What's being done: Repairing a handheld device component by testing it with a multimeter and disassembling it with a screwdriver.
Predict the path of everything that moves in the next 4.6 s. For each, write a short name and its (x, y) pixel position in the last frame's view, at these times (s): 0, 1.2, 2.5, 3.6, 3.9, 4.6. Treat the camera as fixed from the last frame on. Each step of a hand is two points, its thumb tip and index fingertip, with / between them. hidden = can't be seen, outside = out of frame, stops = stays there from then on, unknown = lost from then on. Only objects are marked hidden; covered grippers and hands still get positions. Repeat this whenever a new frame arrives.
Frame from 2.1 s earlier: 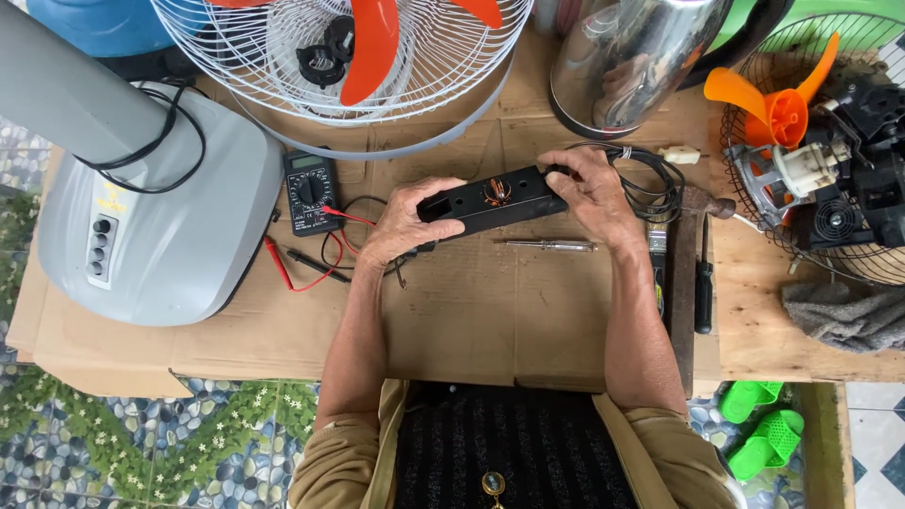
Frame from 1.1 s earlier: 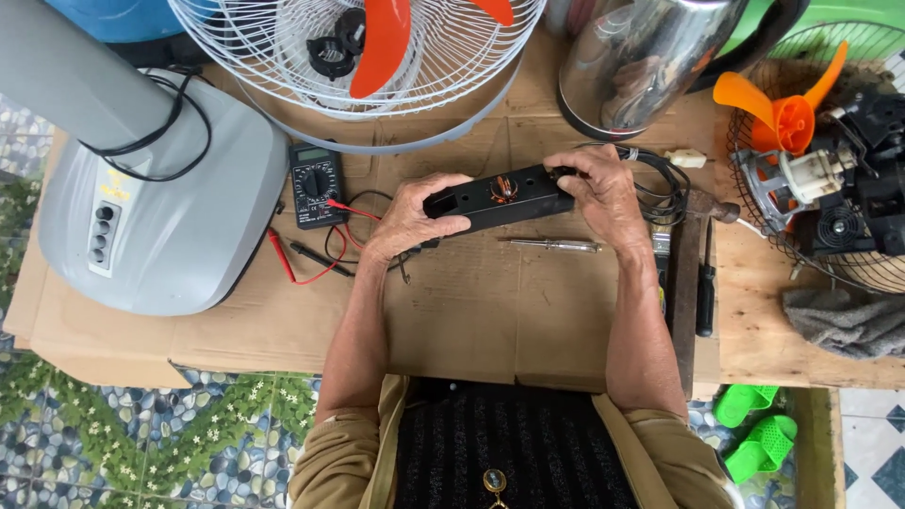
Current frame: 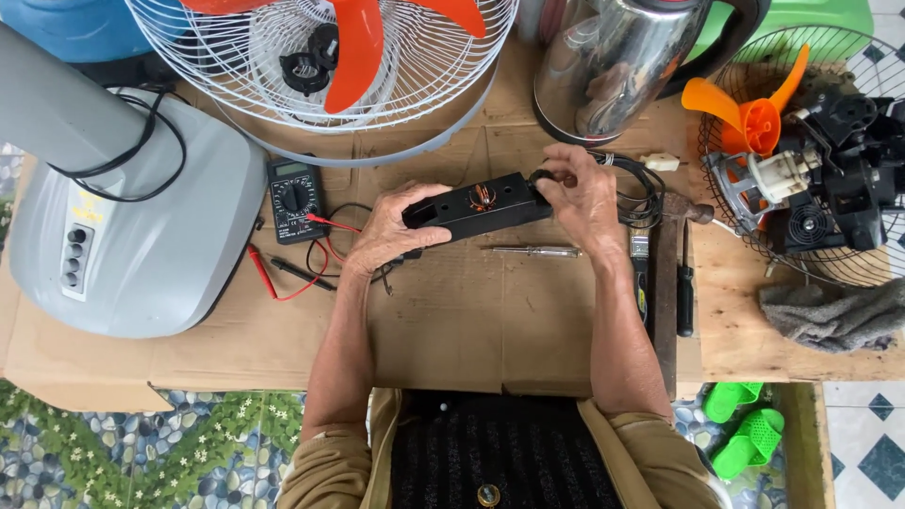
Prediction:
right hand: (537, 183)/(545, 153) (534, 185)/(532, 159) (542, 189)/(537, 167) stops

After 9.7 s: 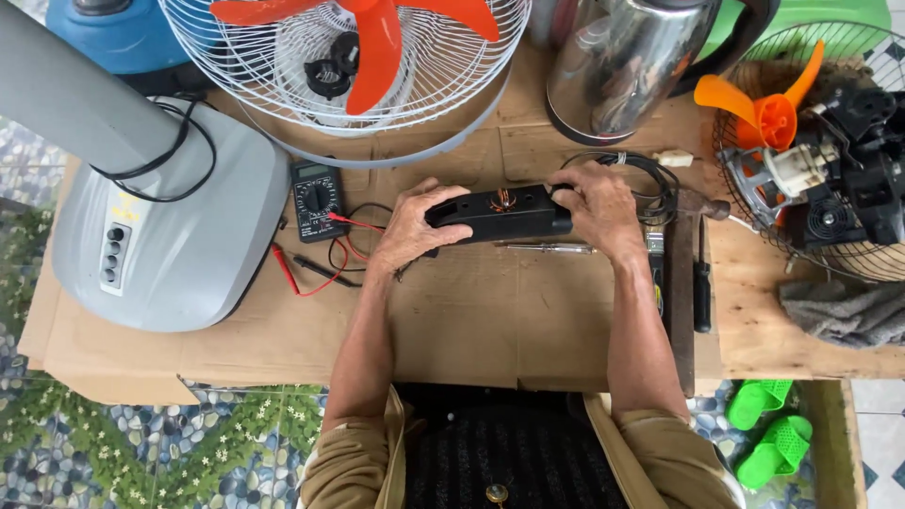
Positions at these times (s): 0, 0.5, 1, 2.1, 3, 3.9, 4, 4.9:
long black fan neck housing with cord: (499, 213) (500, 215) (504, 213) (501, 214) (506, 214) (502, 175) (501, 154) (491, 137)
left hand: (470, 232)/(469, 192) (473, 230)/(469, 189) (473, 234)/(469, 193) (476, 232)/(472, 190) (475, 233)/(471, 191) (465, 194)/(457, 151) (462, 177)/(453, 135) (462, 140)/(460, 108)
right hand: (557, 192)/(548, 180) (557, 190)/(549, 182) (555, 191)/(549, 183) (537, 190)/(564, 182) (559, 195)/(553, 186) (612, 147)/(614, 138) (609, 149)/(610, 140) (542, 183)/(551, 150)

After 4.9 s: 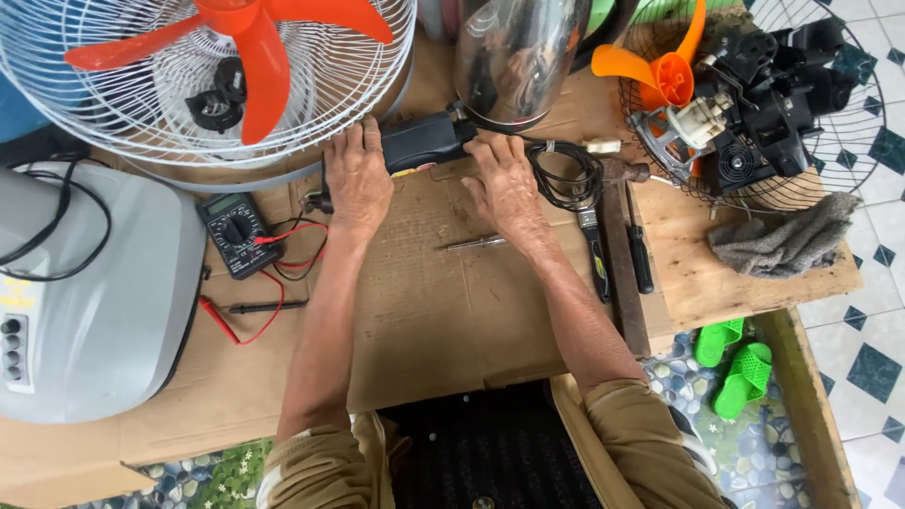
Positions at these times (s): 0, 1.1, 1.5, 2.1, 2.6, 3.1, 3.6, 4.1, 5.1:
small orange fan blade: (670, 79) (670, 79) (670, 79) (673, 48) (716, 29) (762, 9) (746, 33) stops
small metal motor with white gearbox: (683, 130) (683, 130) (683, 130) (683, 130) (683, 130) (683, 130) (683, 130) (696, 114) (685, 96)
left hand: (379, 153)/(368, 121) (413, 213)/(396, 175) (403, 211)/(392, 182) (407, 215)/(400, 192) (400, 213)/(395, 192) (395, 212)/(390, 193) (392, 212)/(390, 195) (395, 213)/(391, 195) (399, 219)/(397, 201)
right hand: (466, 182)/(467, 149) (603, 207)/(636, 163) (640, 120)/(653, 68) (643, 64)/(652, 42) unknown

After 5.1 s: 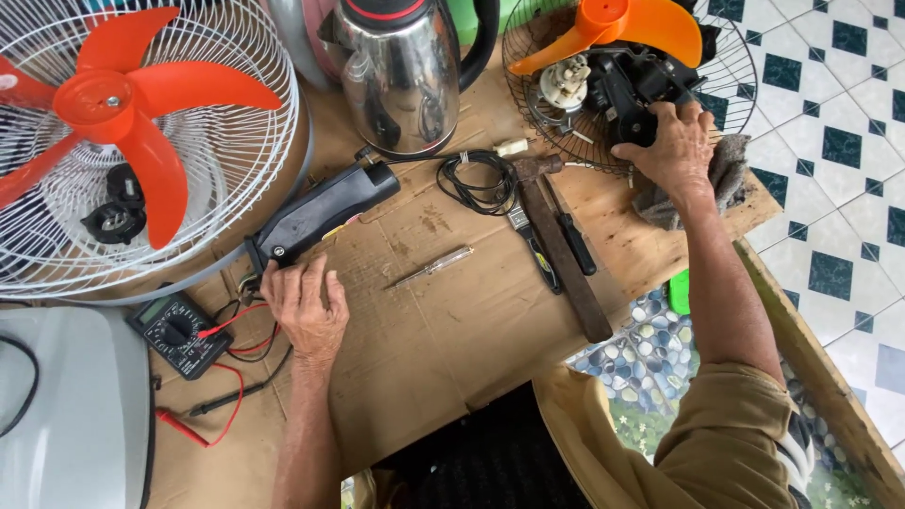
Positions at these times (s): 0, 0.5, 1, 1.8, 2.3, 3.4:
small black plastic pivot bracket: (633, 119) (634, 97) (510, 202) (375, 256) (368, 259) (351, 280)
clear-handled tester screwdriver: (431, 267) (431, 267) (431, 267) (431, 267) (455, 271) (401, 272)
left hand: (330, 272)/(323, 255) (336, 272)/(331, 257) (335, 275)/(330, 254) (367, 277)/(354, 250) (363, 277)/(353, 263) (357, 277)/(355, 264)
right hand: (614, 153)/(653, 111) (635, 134)/(662, 102) (529, 237)/(529, 183) (427, 264)/(430, 222) (486, 272)/(480, 258) (436, 277)/(424, 261)

